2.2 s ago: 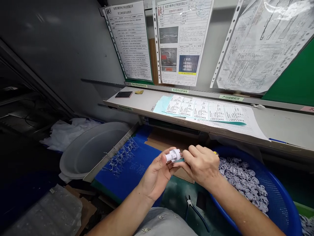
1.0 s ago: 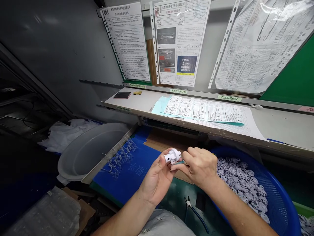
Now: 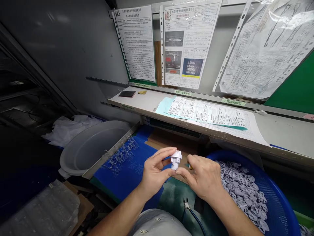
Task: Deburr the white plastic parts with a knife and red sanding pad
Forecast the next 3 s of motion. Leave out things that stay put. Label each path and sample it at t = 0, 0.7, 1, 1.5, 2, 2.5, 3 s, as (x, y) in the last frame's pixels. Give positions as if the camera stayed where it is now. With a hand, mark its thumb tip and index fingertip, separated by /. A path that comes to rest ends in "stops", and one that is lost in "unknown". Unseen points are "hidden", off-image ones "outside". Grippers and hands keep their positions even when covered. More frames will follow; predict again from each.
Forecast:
white plastic part: (176, 160) (176, 161) (176, 160) (178, 162) (171, 161) (173, 168) (175, 167)
yellow utility knife: (192, 167) (192, 170) (192, 171) (193, 166) (202, 162) (211, 158) (214, 160)
left hand: (179, 171)/(175, 152) (179, 173)/(176, 153) (178, 172)/(175, 153) (179, 173)/(176, 154) (173, 174)/(170, 154) (175, 181)/(174, 160) (176, 178)/(175, 159)
right hand: (177, 170)/(191, 171) (177, 171)/(192, 174) (176, 170)/(192, 173) (176, 167)/(180, 163) (189, 159)/(187, 166) (174, 176)/(193, 166) (181, 168)/(196, 169)

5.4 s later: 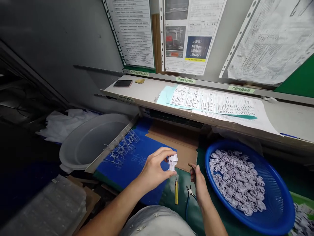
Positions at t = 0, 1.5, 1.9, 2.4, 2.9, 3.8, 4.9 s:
white plastic part: (172, 162) (178, 162) (181, 161) (181, 155) (173, 148) (179, 146) (175, 146)
red sanding pad with dark back: hidden (199, 143) (193, 158) (193, 151) (182, 156) (186, 134) (185, 145)
left hand: (175, 173)/(177, 154) (184, 175)/(180, 151) (186, 176)/(180, 151) (187, 167)/(181, 146) (181, 159)/(178, 142) (179, 153)/(176, 140) (182, 152)/(177, 132)

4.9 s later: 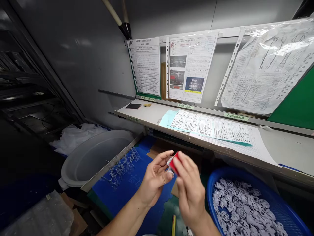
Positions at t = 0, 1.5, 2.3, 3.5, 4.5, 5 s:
white plastic part: (170, 165) (172, 164) (176, 162) (172, 159) (170, 162) (176, 163)
red sanding pad with dark back: (176, 164) (190, 154) (189, 153) (182, 152) (189, 154) (192, 170)
left hand: (175, 171)/(174, 152) (173, 170)/(172, 154) (178, 171)/(173, 154) (171, 162)/(173, 152) (164, 159)/(170, 152) (175, 173)/(174, 153)
right hand: (180, 173)/(177, 156) (186, 167)/(184, 151) (187, 168)/(185, 150) (182, 169)/(180, 153) (186, 167)/(185, 153) (193, 170)/(190, 164)

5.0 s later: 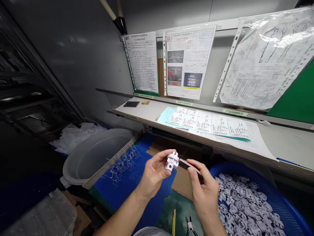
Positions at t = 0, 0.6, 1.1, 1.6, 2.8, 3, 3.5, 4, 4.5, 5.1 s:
white plastic part: (172, 161) (168, 158) (172, 159) (175, 168) (171, 167) (168, 161) (171, 162) (172, 163) (174, 165) (175, 175)
red sanding pad with dark back: (189, 167) (196, 160) (188, 165) (192, 160) (176, 159) (175, 160) (186, 163) (190, 165) (185, 166) (175, 165)
left hand: (172, 171)/(171, 151) (171, 169)/(170, 151) (170, 166)/(170, 150) (176, 173)/(175, 158) (176, 171)/(172, 146) (174, 171)/(169, 145) (171, 170)/(167, 144) (172, 174)/(167, 143) (176, 178)/(170, 144) (182, 181)/(177, 140)
right hand: (190, 168)/(187, 162) (197, 161)/(192, 157) (187, 163)/(182, 158) (193, 162)/(188, 157) (182, 173)/(179, 156) (178, 173)/(175, 156) (186, 180)/(182, 163) (191, 180)/(186, 167) (185, 182)/(180, 165) (180, 181)/(174, 165)

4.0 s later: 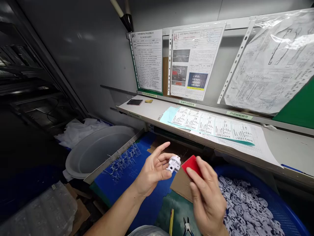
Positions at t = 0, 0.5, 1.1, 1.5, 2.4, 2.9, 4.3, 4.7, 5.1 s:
white plastic part: (174, 164) (176, 166) (177, 176) (179, 167) (179, 169) (173, 170) hidden (176, 165) (179, 168)
red sanding pad with dark back: (192, 167) (187, 168) (177, 166) (190, 166) (184, 177) (181, 168) (177, 164) (181, 167) (197, 158)
left hand: (174, 175)/(170, 143) (178, 179)/(173, 144) (183, 183)/(180, 141) (178, 177)/(182, 140) (181, 182)/(177, 150) (177, 181)/(170, 145) (178, 183)/(179, 141) (177, 179)/(179, 143) (177, 173)/(183, 145)
right hand: (193, 183)/(188, 169) (187, 184)/(182, 167) (182, 182)/(176, 166) (193, 183)/(187, 167) (193, 173)/(184, 163) (182, 181)/(178, 163) (184, 184)/(179, 167) (188, 182)/(183, 167) (198, 171)/(193, 161)

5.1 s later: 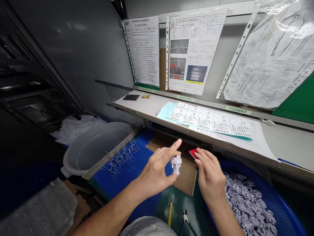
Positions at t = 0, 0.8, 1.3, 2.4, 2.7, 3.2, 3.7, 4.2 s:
white plastic part: (176, 164) (173, 164) (182, 168) (175, 165) (179, 172) (177, 185) (208, 213) outside
red sanding pad with dark back: (195, 154) (197, 169) (177, 178) (185, 176) (172, 177) (167, 202) outside outside
left hand: (174, 169)/(181, 141) (174, 169)/(177, 140) (179, 174)/(187, 149) (175, 172)/(175, 143) (176, 184)/(183, 152) (177, 188)/(183, 175) (205, 213)/(207, 192) outside/(248, 219)
right hand: (195, 167)/(191, 157) (195, 165)/(193, 159) (178, 172)/(174, 164) (190, 170)/(185, 167) (173, 175)/(171, 172) (179, 193)/(170, 194) (215, 225)/(199, 230) outside

